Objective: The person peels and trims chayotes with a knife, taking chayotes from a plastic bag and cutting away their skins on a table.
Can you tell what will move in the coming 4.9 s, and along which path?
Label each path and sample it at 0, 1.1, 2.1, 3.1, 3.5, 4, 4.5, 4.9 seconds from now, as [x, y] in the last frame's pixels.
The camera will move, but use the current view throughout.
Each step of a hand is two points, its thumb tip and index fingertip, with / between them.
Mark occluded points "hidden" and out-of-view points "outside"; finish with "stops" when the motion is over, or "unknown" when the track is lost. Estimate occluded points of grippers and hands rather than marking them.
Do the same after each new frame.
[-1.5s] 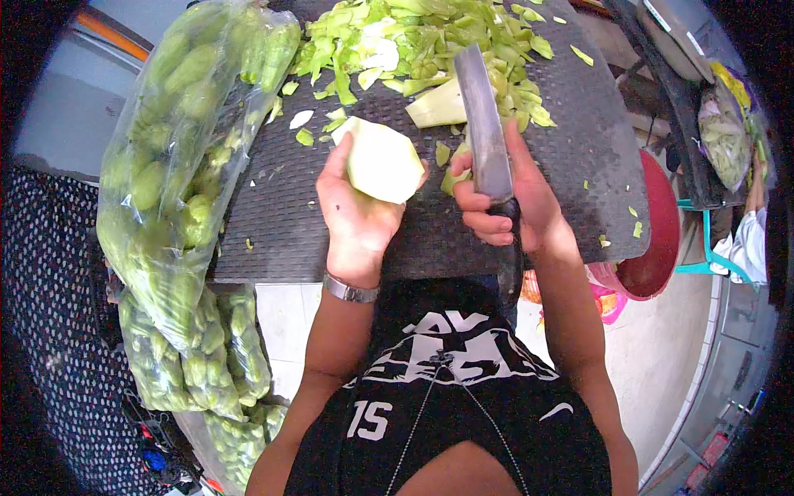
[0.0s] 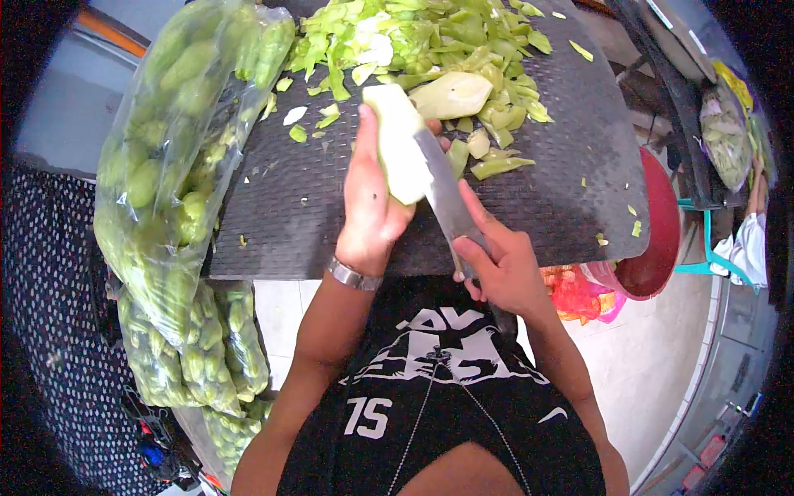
black-handled kitchen knife: [454, 221] [457, 216] [416, 208] [413, 221] [418, 223] [424, 206] [442, 167] [489, 157]
peeled chayote half: [401, 143] [374, 136] [360, 124] [365, 144] [358, 146] [369, 139] [391, 165] [391, 165]
left hand: [355, 107]/[405, 100] [339, 108]/[380, 99] [299, 112]/[354, 85] [299, 142]/[352, 108] [296, 143]/[354, 111] [327, 124]/[365, 111] [351, 137]/[378, 127] [366, 133]/[397, 131]
right hand: [460, 242]/[463, 183] [468, 241]/[460, 190] [442, 248]/[428, 200] [446, 263]/[433, 214] [452, 262]/[440, 216] [451, 246]/[443, 199] [457, 207]/[459, 163] [495, 186]/[494, 161]

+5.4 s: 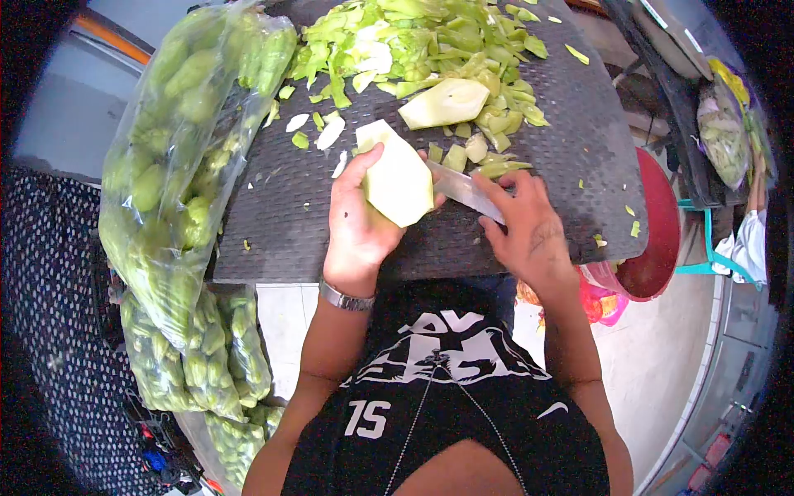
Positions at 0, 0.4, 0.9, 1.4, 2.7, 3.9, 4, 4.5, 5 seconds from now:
peeled chayote half: [396, 174] [388, 172] [385, 174] [384, 175] [381, 172] [416, 173] [447, 172] [672, 200] [663, 235]
left hand: [373, 145]/[405, 142] [365, 145]/[394, 141] [364, 148]/[392, 143] [360, 149]/[390, 142] [360, 147]/[387, 142] [397, 149]/[421, 144] [432, 155]/[456, 150] [463, 118]/[439, 94] [465, 123]/[437, 97]
right hand: [492, 218]/[486, 176] [620, 444]/[684, 407] [505, 373]/[508, 324] [504, 374]/[493, 329] [497, 366]/[450, 335] [499, 261]/[552, 151] [459, 243]/[515, 147] [656, 211]/[682, 200] [658, 232]/[669, 242]

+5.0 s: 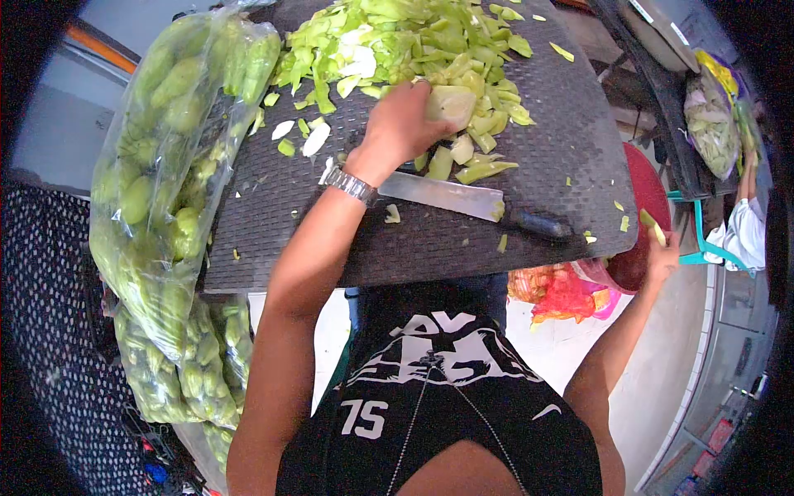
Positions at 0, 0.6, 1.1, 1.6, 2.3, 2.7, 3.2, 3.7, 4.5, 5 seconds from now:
black-handled kitchen knife: [476, 201] [476, 201] [441, 193] [404, 185] [429, 92] [421, 120] [446, 197] [451, 241] [439, 232] [451, 225]
peeled chayote half: [444, 107] [438, 120] [393, 176] [420, 178] [422, 196] [390, 185] [363, 171] [358, 156] [373, 153] [359, 154]
left hand: [450, 126]/[422, 100] [441, 123]/[440, 113] [427, 184]/[418, 148] [433, 206]/[421, 173] [442, 211]/[422, 184] [394, 188]/[383, 163] [320, 135]/[361, 128] [307, 119]/[357, 115] [321, 119]/[376, 115] [315, 126]/[364, 117]
right hand: [648, 226]/[659, 235] [501, 240]/[517, 188] [540, 168]/[540, 164] [425, 213]/[436, 138] [448, 124]/[437, 124] [423, 161]/[424, 176] [458, 232]/[462, 179] [472, 280]/[469, 221] [455, 271]/[453, 218] [466, 236]/[439, 196]

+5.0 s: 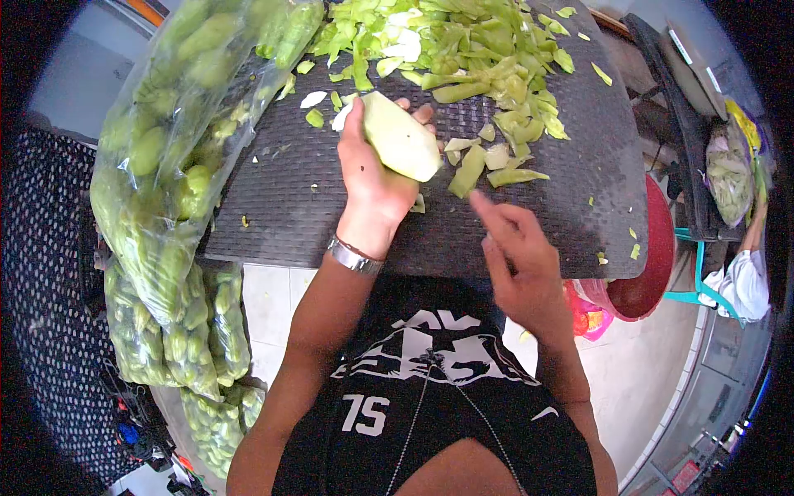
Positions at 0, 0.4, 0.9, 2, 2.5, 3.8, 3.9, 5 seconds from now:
black-handled kitchen knife: [489, 226] [453, 215] [452, 217] [482, 168] [439, 174] [439, 174] [439, 174] [521, 190]
peeled chayote half: [399, 136] [397, 133] [394, 140] [370, 141] [488, 177] hidden hidden hidden
left hand: [357, 99]/[410, 100] [346, 94]/[399, 96] [329, 107]/[391, 104] [365, 130]/[381, 121] [492, 200]/[475, 218] [255, 43]/[255, 47] [254, 41]/[253, 45] [273, 88]/[246, 55]
right hand: [495, 238]/[478, 193] [499, 264]/[460, 231] [494, 267]/[457, 229] [488, 190]/[495, 147] [510, 168]/[486, 163] [491, 233]/[508, 209] [490, 231]/[506, 206] [523, 255]/[528, 236]

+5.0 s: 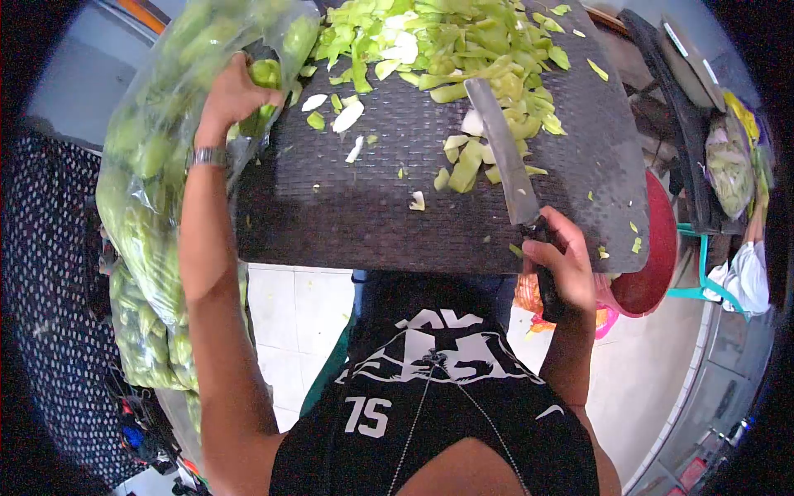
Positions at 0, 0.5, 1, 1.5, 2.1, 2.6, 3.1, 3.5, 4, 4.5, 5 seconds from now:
black-handled kitchen knife: [514, 180] [523, 150] [493, 121] [459, 211] [432, 201] [487, 99] [474, 148] [460, 143] [446, 224] [451, 194] [450, 71]
whole green chayote: [258, 89] [369, 138] [450, 233] [450, 185] [457, 194] [417, 178] [416, 166] [441, 195] [446, 187] [451, 200] [452, 202]
left hand: [275, 92]/[248, 61] [322, 119]/[371, 111] [480, 279]/[467, 199] [468, 221]/[450, 164] [472, 228]/[448, 164] [442, 195]/[401, 165] [391, 158]/[409, 140] [447, 233]/[443, 161] [431, 189]/[437, 147] [464, 258]/[441, 164] [436, 198]/[456, 172]
right hand: [522, 249]/[527, 230] [475, 203]/[470, 172] [453, 170]/[463, 148] [447, 261]/[495, 183] [441, 229]/[466, 158] [509, 86]/[528, 76] [498, 143]/[459, 172] [456, 186]/[470, 150] [441, 251]/[485, 134] [450, 222]/[471, 160] [465, 82]/[490, 77]

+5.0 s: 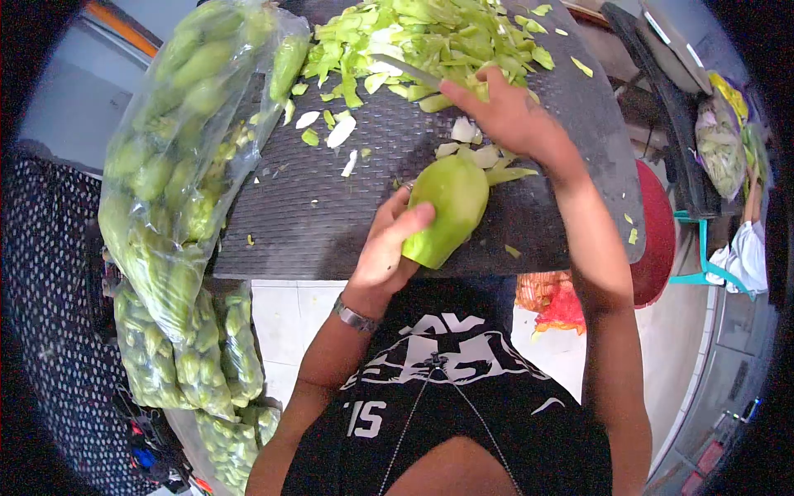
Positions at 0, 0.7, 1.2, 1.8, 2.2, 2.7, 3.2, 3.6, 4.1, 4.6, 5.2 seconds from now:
black-handled kitchen knife: [434, 82] [448, 227] [446, 194] [451, 94] [497, 109] [430, 220] [430, 219] [430, 218] [444, 130] [448, 110] [461, 124]
whole green chayote: [445, 208] [448, 204] [459, 221] [432, 184] [431, 195] [434, 178] [465, 217] [434, 180] [446, 216] [386, 197] [417, 181]
left hand: [429, 206]/[447, 179] [444, 202]/[447, 171] [476, 253]/[457, 188] [405, 188]/[433, 151] [414, 203]/[435, 163] [467, 218]/[409, 149] [482, 249]/[440, 172] [470, 218]/[425, 161] [473, 254]/[431, 178] [331, 168]/[390, 161] [392, 171]/[404, 154]
right hand: [450, 91]/[475, 84] [455, 265]/[484, 140] [464, 222]/[479, 186] [474, 105]/[467, 109] [509, 130]/[491, 134] [441, 249]/[467, 145] [470, 172]/[473, 160] [442, 243]/[461, 156] [464, 144]/[479, 123] [469, 110]/[492, 100] [439, 166]/[443, 164]

